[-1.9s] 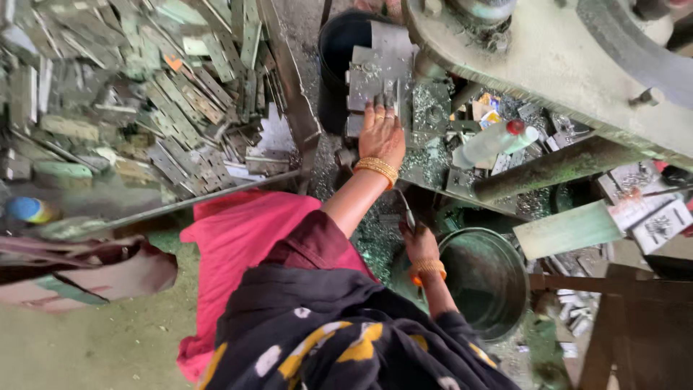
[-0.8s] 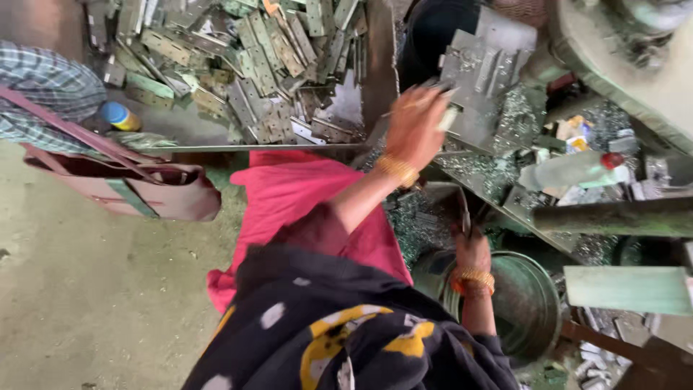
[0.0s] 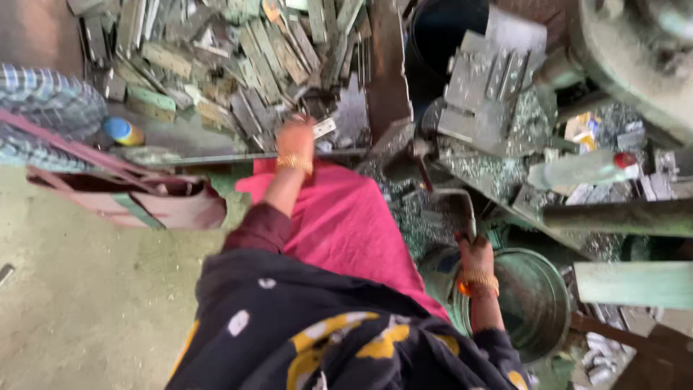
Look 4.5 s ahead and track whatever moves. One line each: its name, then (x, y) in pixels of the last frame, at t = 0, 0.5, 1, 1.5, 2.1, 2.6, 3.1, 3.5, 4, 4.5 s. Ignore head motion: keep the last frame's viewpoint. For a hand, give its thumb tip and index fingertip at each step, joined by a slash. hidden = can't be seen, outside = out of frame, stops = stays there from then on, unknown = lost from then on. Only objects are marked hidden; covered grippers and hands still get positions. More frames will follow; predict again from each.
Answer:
bent metal lever handle: (469, 209) (458, 220) (480, 213) (460, 221) (471, 215) (460, 226) (470, 216) (473, 216) (464, 223) (469, 220)
steel hinge: (505, 76) (505, 76) (505, 76) (506, 76) (506, 64) (506, 45) hidden hidden hidden hidden
steel hinge: (303, 121) (477, 127) (475, 130) (480, 117) (479, 107) (482, 88) hidden hidden hidden hidden
steel hinge: hidden hidden hidden hidden hidden hidden (467, 146) (481, 131) (486, 115) (494, 106)
left hand: (306, 126)/(308, 122) (483, 134)/(481, 119) (476, 154)/(480, 131) (478, 148)/(471, 133) (472, 133)/(468, 119) (484, 119)/(476, 109) (455, 169)/(470, 159) (489, 145)/(479, 134) (483, 147)/(478, 141) (474, 138)/(467, 140)
right hand: (458, 236)/(464, 237) (446, 240)/(456, 243) (476, 230)/(487, 225) (458, 238)/(465, 241) (459, 240)/(466, 241) (462, 243)/(467, 243) (466, 234)/(470, 232) (470, 231)/(477, 229) (461, 238)/(468, 240) (464, 237)/(470, 244)

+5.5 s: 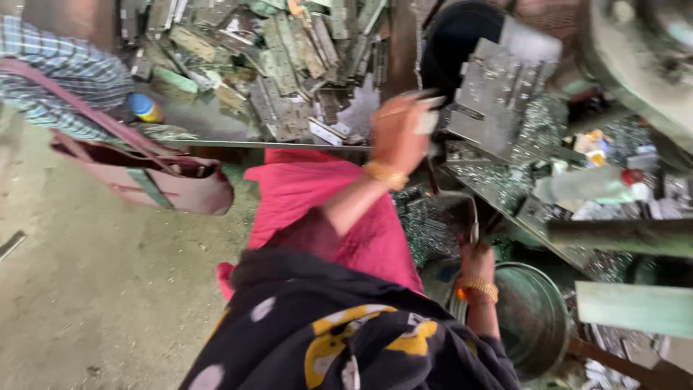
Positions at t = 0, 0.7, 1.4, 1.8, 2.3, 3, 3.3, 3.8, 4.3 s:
bent metal lever handle: (472, 211) (488, 220) (475, 218) (489, 220) (490, 228) (480, 226) (471, 230) (490, 217) (494, 220)
steel hinge: (523, 87) (523, 87) (523, 87) (523, 87) (538, 92) (549, 59) (548, 48) hidden hidden
steel hinge: hidden hidden (502, 117) (498, 142) (506, 132) (511, 101) (518, 93) hidden hidden
left hand: (428, 121)/(432, 104) (289, 109)/(282, 99) (498, 126)/(502, 102) (499, 163)/(496, 161) (505, 156)/(499, 150) (501, 134)/(490, 137) (503, 119)/(497, 117) (501, 156)/(525, 147) (491, 169)/(486, 160)
right hand: (472, 236)/(481, 244) (474, 242)/(485, 251) (460, 240)/(469, 243) (484, 235)/(499, 247) (478, 245)/(481, 248) (473, 246)/(476, 242) (468, 243)/(479, 249) (488, 231)/(498, 224) (485, 229)/(500, 227)

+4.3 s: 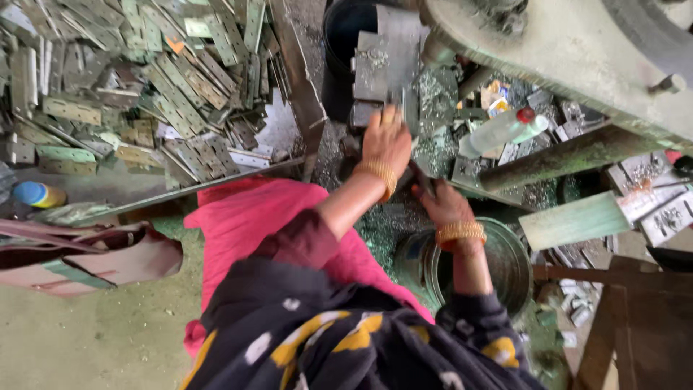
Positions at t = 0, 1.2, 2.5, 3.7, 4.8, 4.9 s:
steel hinge: (396, 104) (399, 75) (414, 48) (414, 48) (416, 31) (409, 23)
steel hinge: hidden hidden (178, 137) (410, 89) (410, 74) (404, 64)
left hand: (400, 135)/(394, 128) (400, 106)/(394, 107) (212, 151)/(196, 135) (418, 116)/(408, 111) (410, 99)/(403, 90) (407, 93)/(398, 85)
right hand: (416, 191)/(430, 184) (418, 206)/(419, 205) (418, 205)/(431, 212) (428, 193)/(444, 194) (420, 203)/(430, 208) (425, 199)/(433, 203)

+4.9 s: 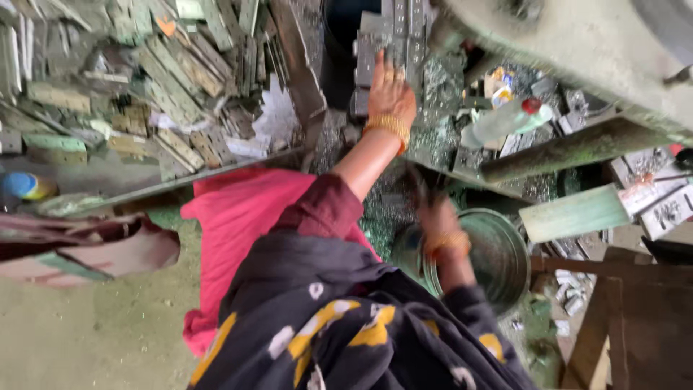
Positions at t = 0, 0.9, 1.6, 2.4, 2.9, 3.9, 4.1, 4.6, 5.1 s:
bent metal lever handle: (418, 184) (414, 182) (422, 176) (419, 166) (422, 174) (421, 180) (416, 189) (418, 192) (418, 180)
steel hinge: (402, 61) (400, 43) hidden hidden hidden hidden hidden hidden hidden
steel hinge: hidden hidden (392, 108) (406, 104) (400, 103) (402, 78) (400, 70) (402, 64) (402, 52)
left hand: (404, 91)/(396, 83) (401, 84)/(397, 72) (394, 136)/(398, 121) (404, 109)/(412, 94) (401, 124)/(394, 115) (409, 111)/(400, 102) (409, 109)/(400, 99) (405, 101)/(398, 87) (400, 79)/(399, 66)
right hand: (420, 198)/(428, 203) (417, 205)/(427, 203) (426, 186)/(440, 179) (422, 176)/(434, 164) (419, 183)/(434, 171) (420, 206)/(430, 204) (415, 208)/(423, 208) stops

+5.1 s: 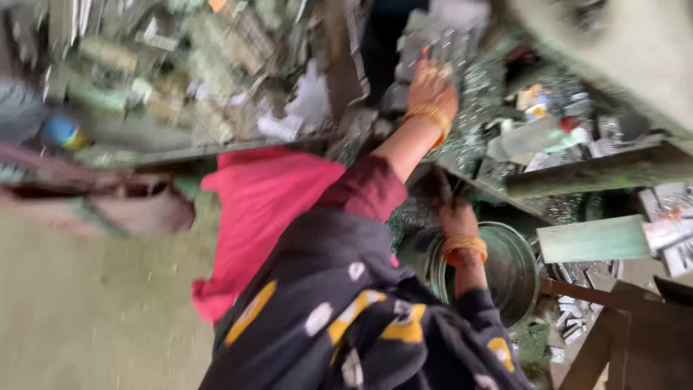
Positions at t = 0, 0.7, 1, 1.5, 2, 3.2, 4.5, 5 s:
bent metal lever handle: (443, 184) (435, 175) (440, 183) (437, 192) (452, 183) (437, 195) (448, 191) (456, 193)
steel hinge: (449, 52) (456, 47) (456, 47) (456, 47) (456, 47) (465, 22) hidden hidden
steel hinge: hidden (219, 84) (238, 102) (438, 105) (458, 87) (453, 69) (480, 11) (480, 11)
left hand: (442, 79)/(442, 67) (251, 111)/(236, 89) (250, 115)/(253, 113) (430, 124)/(429, 109) (455, 115)/(447, 102) (453, 105)/(449, 91) (450, 129)/(464, 121) (444, 142)/(440, 134)
right hand: (436, 208)/(446, 214) (436, 205)/(448, 210) (435, 204)/(446, 209) (426, 213)/(436, 215) (447, 196)/(460, 199) (435, 207)/(447, 210) (461, 195)/(485, 182) (448, 195)/(473, 184)

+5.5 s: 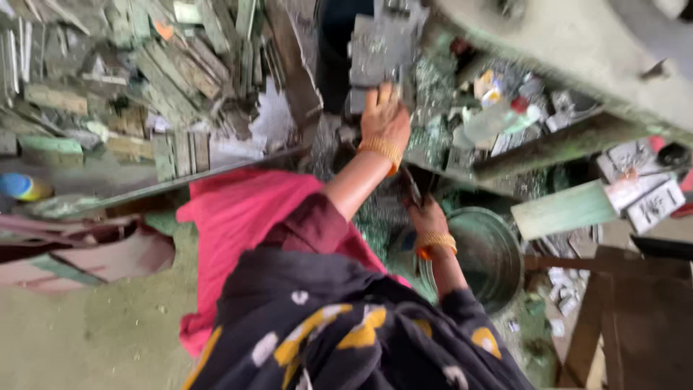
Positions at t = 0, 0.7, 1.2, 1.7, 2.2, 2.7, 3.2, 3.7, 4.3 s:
steel hinge: (396, 87) (393, 78) (394, 61) (383, 53) (403, 60) (403, 60) (403, 60) (404, 37) (406, 22)
steel hinge: hidden hidden hidden hidden hidden (184, 145) (399, 106) (399, 83) (397, 65)
steel hinge: (192, 153) (192, 153) (192, 153) (192, 153) (192, 153) (209, 150) (268, 151) stops
left hand: (402, 112)/(400, 111) (395, 121)/(388, 121) (393, 100)/(387, 94) (390, 89)/(389, 72) (164, 170)/(147, 166) (187, 144)/(179, 144) (405, 131)/(403, 122) (401, 124)/(394, 125) (398, 107)/(394, 98)
right hand: (412, 201)/(426, 199) (418, 194)/(421, 200) (413, 204)/(420, 206) (414, 209)/(420, 212) (416, 207)/(425, 210) (405, 207)/(418, 213) (411, 210)/(421, 205) stops

